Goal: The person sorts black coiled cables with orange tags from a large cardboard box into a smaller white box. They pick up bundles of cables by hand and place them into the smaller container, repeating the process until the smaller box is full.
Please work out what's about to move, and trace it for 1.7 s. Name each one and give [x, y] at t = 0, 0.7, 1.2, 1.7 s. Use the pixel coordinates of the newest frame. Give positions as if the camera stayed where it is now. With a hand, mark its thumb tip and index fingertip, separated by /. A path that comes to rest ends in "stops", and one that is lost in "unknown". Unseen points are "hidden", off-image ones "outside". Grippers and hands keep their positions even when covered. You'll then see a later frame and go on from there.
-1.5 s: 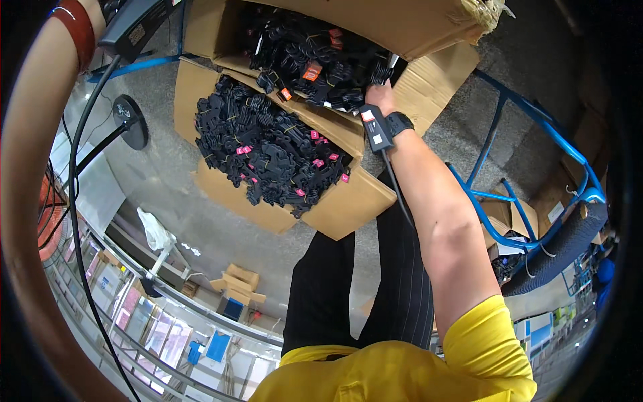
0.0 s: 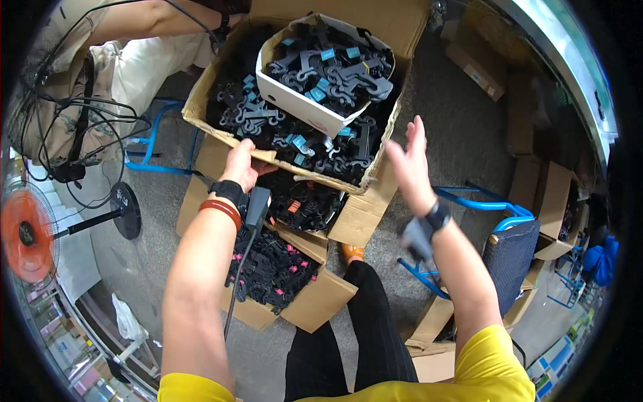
large cardboard box of hangers with blue tags, with a white box inside: [304, 100] [314, 97] [313, 103] [317, 111]
left hand: [253, 142]/[259, 144] [250, 163]/[254, 159] [258, 141]/[251, 144] [286, 313]/[283, 302]
right hand: [382, 151]/[403, 125] [385, 157]/[401, 133] [384, 150]/[406, 126] [404, 165]/[410, 154]

